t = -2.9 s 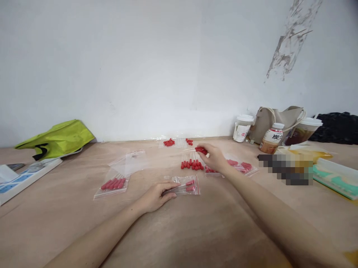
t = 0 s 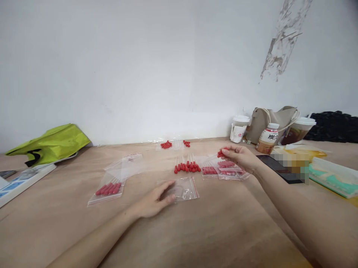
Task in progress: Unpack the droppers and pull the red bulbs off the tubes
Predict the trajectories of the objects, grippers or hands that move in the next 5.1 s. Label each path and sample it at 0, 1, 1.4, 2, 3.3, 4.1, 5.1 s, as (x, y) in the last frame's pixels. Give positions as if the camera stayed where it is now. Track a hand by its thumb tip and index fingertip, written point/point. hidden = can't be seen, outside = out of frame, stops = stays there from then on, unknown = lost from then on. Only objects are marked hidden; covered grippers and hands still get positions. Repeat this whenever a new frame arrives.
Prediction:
clear zip bag: (180, 190) (177, 193) (177, 193) (178, 192) (124, 165) (123, 169) (123, 169)
clear zip bag: (109, 188) (109, 188) (109, 188) (109, 188) (109, 188) (86, 199) (183, 208)
bunch of red-bulb droppers: (219, 156) (188, 166) (187, 166) (189, 165) hidden hidden hidden
bunch of red-bulb droppers: (114, 187) (114, 187) (114, 187) (114, 187) (114, 187) (82, 194) (185, 200)
bunch of red-bulb droppers: (103, 189) (103, 189) (103, 189) (103, 189) (103, 189) (89, 203) (182, 211)
left hand: (173, 196)/(176, 181) (180, 174)/(177, 161) (179, 174)/(180, 165) (183, 183)/(187, 178) (123, 165)/(111, 162) (96, 189)/(100, 183) (181, 216)/(189, 195)
right hand: (220, 153)/(219, 153) (188, 175)/(190, 167) (187, 169)/(189, 167) (197, 183)/(196, 180) (200, 193)/(196, 194) (200, 194)/(196, 194) (198, 192)/(204, 199)

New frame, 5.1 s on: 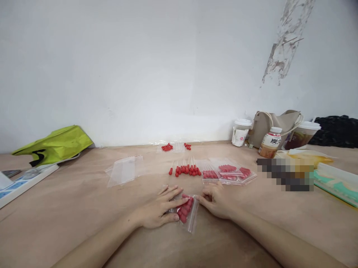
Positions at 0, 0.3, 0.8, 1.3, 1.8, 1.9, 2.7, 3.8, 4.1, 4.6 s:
clear zip bag: (182, 212) (189, 209) (184, 215) (180, 215) (179, 216) (179, 217) (178, 217) (177, 209) stops
bunch of red-bulb droppers: (185, 204) (186, 202) (186, 203) (186, 208) (185, 209) (185, 211) (180, 210) (177, 204) (182, 207) (188, 202)
bunch of red-bulb droppers: (181, 215) (189, 214) (189, 218) (187, 216) (186, 216) (186, 217) (181, 221) (180, 214) stops
left hand: (180, 221)/(188, 199) (188, 215)/(184, 193) (189, 217)/(190, 191) (187, 199)/(195, 192) (189, 202)/(193, 205) (190, 203)/(190, 206) (183, 202)/(188, 200) (178, 216)/(180, 197) stops
right hand: (198, 196)/(204, 203) (196, 199)/(198, 199) (196, 205)/(200, 207) (199, 202)/(194, 205) (198, 201)/(193, 206) (198, 201)/(195, 207) (200, 204)/(193, 206) (190, 212)/(186, 203) (188, 215)/(185, 208) (190, 210)/(185, 204)

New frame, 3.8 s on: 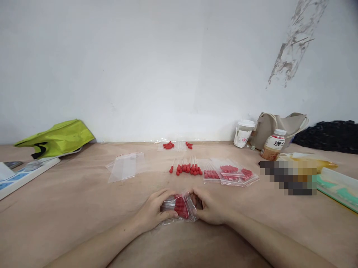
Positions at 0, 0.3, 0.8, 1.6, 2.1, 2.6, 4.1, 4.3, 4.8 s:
clear zip bag: (178, 208) (179, 209) (179, 208) (178, 210) (174, 215) stops
bunch of red-bulb droppers: (178, 203) (182, 205) (189, 201) (212, 179) (176, 157) (168, 165) (171, 168) stops
left hand: (178, 214)/(180, 196) (179, 215)/(181, 196) (180, 215)/(181, 195) (176, 209)/(176, 189) (164, 159)/(165, 165) (169, 162)/(169, 166) (167, 166)/(166, 166) (168, 167)/(167, 168) (163, 164)/(162, 164)
right hand: (191, 211)/(186, 202) (188, 214)/(186, 206) (191, 209)/(186, 203) (219, 179)/(215, 174) (175, 160)/(173, 157) (164, 168)/(168, 165) (195, 199)/(193, 200) stops

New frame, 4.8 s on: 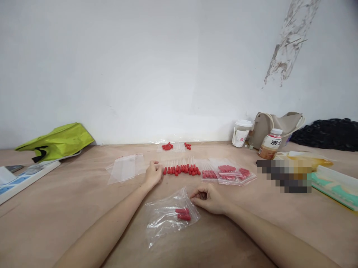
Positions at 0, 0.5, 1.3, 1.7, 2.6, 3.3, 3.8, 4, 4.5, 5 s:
clear zip bag: (172, 215) (172, 215) (172, 213) (177, 216) (177, 213) (174, 215) (168, 221) (152, 207) (127, 167) (124, 168)
bunch of red-bulb droppers: (180, 214) (179, 217) (182, 210) (189, 201) (193, 189) (199, 152) (178, 168) (179, 168) (182, 168) (182, 168)
left hand: (162, 166)/(161, 165) (162, 212)/(165, 195) (169, 217)/(174, 197) (165, 233)/(173, 194) (166, 231)/(177, 203) (171, 207)/(173, 195) (168, 207)/(165, 205) (159, 193)/(154, 192) (126, 166)/(122, 165) (145, 173)/(144, 166)
right hand: (193, 201)/(191, 202) (191, 213)/(189, 210) (188, 217)/(181, 211) (191, 206)/(188, 205) (197, 184)/(195, 181) (199, 154)/(199, 151) (178, 168)/(176, 168) (178, 170)/(178, 169) (190, 164)/(186, 165) (196, 169)/(195, 170)

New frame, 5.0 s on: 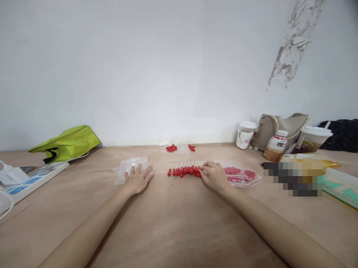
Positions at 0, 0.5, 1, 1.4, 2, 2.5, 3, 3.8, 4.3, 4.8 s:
clear zip bag of red-bulb droppers: (232, 170) (230, 171) (235, 165) (205, 185) (182, 219) (180, 228) (196, 236) stops
left hand: (151, 173)/(149, 167) (141, 178)/(144, 169) (138, 174)/(142, 165) (150, 172)/(154, 164) (182, 198)/(186, 193) (191, 199)/(194, 200) (192, 200)/(183, 207) (190, 203)/(183, 205) (190, 198)/(185, 201) (191, 200)/(182, 207)
right hand: (201, 170)/(200, 171) (237, 178)/(230, 172) (250, 162)/(250, 161) (219, 167)/(222, 169) (196, 206)/(192, 203) (191, 202)/(194, 204) (191, 196)/(186, 196) (191, 201)/(193, 199) (192, 197)/(195, 199) (192, 198)/(191, 203)

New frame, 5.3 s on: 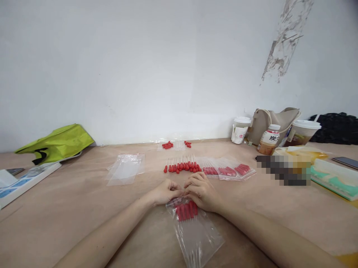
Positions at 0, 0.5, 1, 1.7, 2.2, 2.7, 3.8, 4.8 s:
clear zip bag of red-bulb droppers: (193, 229) (194, 227) (191, 228) (189, 228) (185, 219) (190, 203) (188, 191) (188, 191)
left hand: (186, 191)/(184, 198) (178, 198)/(186, 198) (179, 202)/(184, 202) (178, 201)/(182, 203) (174, 198)/(173, 199) unknown
right hand: (188, 192)/(185, 195) (186, 191)/(184, 194) (188, 194)/(185, 199) (189, 195)/(184, 201) (189, 199)/(191, 187) (203, 186)/(197, 180) (196, 204)/(193, 190) (196, 199)/(194, 189)

